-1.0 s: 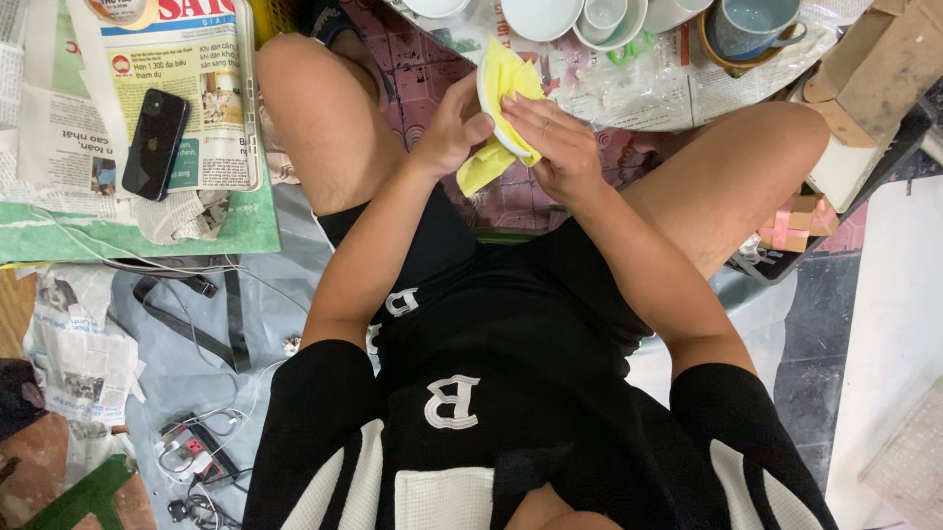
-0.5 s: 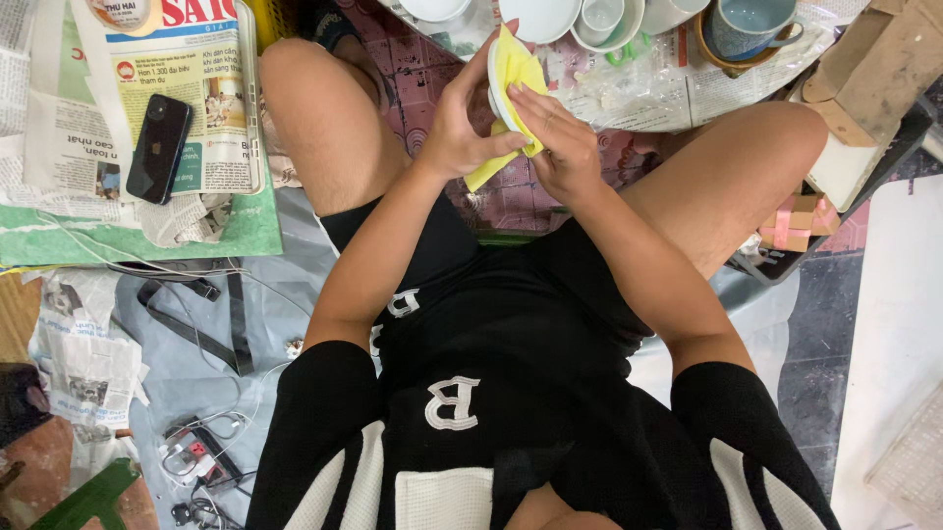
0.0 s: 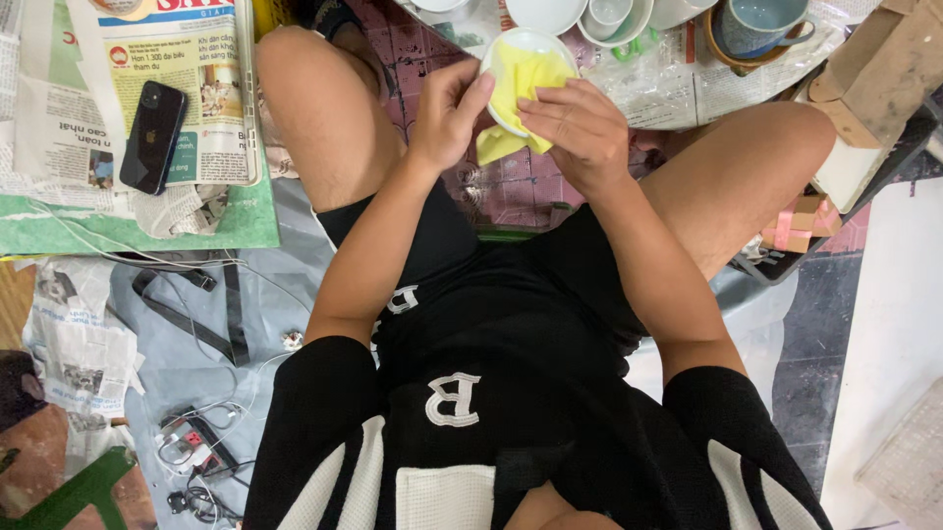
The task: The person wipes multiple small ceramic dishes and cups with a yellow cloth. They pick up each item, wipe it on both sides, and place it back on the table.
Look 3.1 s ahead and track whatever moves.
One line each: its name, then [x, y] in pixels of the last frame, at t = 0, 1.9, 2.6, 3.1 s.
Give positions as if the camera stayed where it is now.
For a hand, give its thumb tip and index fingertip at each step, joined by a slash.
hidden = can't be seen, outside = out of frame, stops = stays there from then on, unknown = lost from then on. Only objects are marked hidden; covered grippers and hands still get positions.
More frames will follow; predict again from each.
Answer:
yellow cloth: [523, 94] [528, 161] [554, 131] [552, 104]
small white ceramic dish: [528, 77] outside outside hidden
small white ceramic dish: [545, 9] [545, 9] outside [537, 106]
left hand: [489, 81]/[489, 92] outside [535, 22]/outside [561, 174]/[526, 9]
right hand: [529, 120]/[523, 115] [556, 131]/[543, 100] [600, 84]/[578, 75] [562, 116]/[586, 72]

